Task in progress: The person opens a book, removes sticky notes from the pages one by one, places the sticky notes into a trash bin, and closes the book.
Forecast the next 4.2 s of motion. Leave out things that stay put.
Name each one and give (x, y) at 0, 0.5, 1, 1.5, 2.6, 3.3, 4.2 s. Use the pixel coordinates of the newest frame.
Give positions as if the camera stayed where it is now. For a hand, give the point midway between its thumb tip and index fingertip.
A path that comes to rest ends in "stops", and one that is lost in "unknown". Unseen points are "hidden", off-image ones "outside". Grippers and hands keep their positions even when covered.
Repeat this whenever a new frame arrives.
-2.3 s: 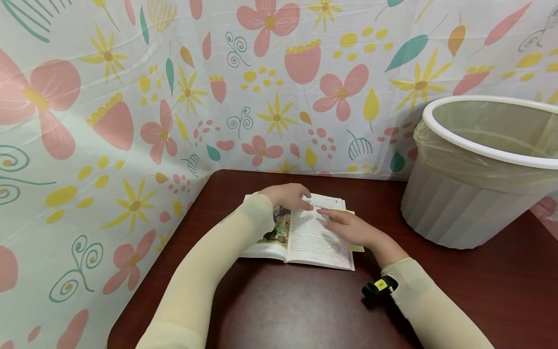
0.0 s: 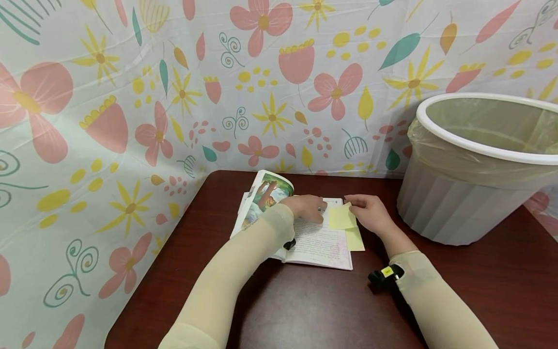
right hand: (357, 201) (353, 206) (353, 210) (352, 211) (352, 211) (350, 212) (347, 214)

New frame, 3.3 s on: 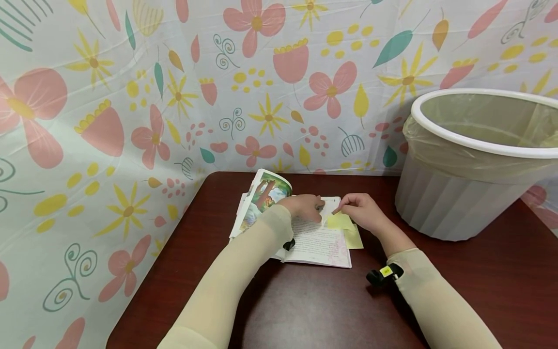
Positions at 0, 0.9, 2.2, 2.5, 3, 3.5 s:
yellow sticky note: (339, 221) (337, 223) (337, 230) (341, 230) (347, 222) (367, 189)
right hand: (348, 209) (345, 212) (339, 213) (339, 213) (342, 205) (359, 170)

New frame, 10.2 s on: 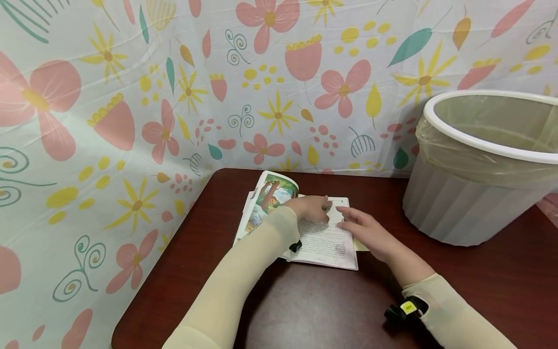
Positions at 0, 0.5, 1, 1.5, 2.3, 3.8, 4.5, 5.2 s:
left hand: (341, 212) (340, 211) (341, 212) (341, 211) (343, 216) (288, 208) (282, 211) (276, 213)
right hand: (346, 216) (363, 207) (357, 213) (353, 216) (351, 217) (352, 216) (355, 214) (361, 204)

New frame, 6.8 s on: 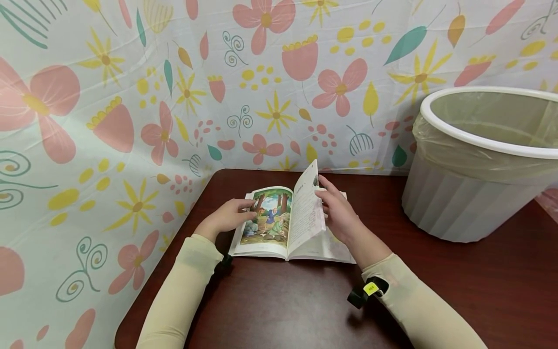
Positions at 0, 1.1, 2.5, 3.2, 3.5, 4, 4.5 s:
left hand: (265, 207) (259, 205) (256, 199) (259, 209) (264, 206) (275, 210) (291, 215)
right hand: (327, 183) (304, 195) (280, 232) (287, 232) (299, 224) (320, 222) (339, 226)

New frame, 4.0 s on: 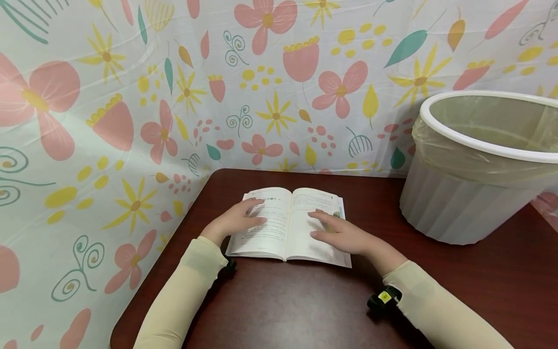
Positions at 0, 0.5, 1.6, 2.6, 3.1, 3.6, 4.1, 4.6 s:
yellow sticky note: (346, 232) (346, 232) (346, 232) (349, 236) (349, 238) (349, 240) (349, 242) (348, 245)
left hand: (274, 210) (289, 216) (337, 218) stops
right hand: (319, 223) (337, 227) (355, 225) (362, 223) (358, 226) (358, 231) (357, 234) (356, 237)

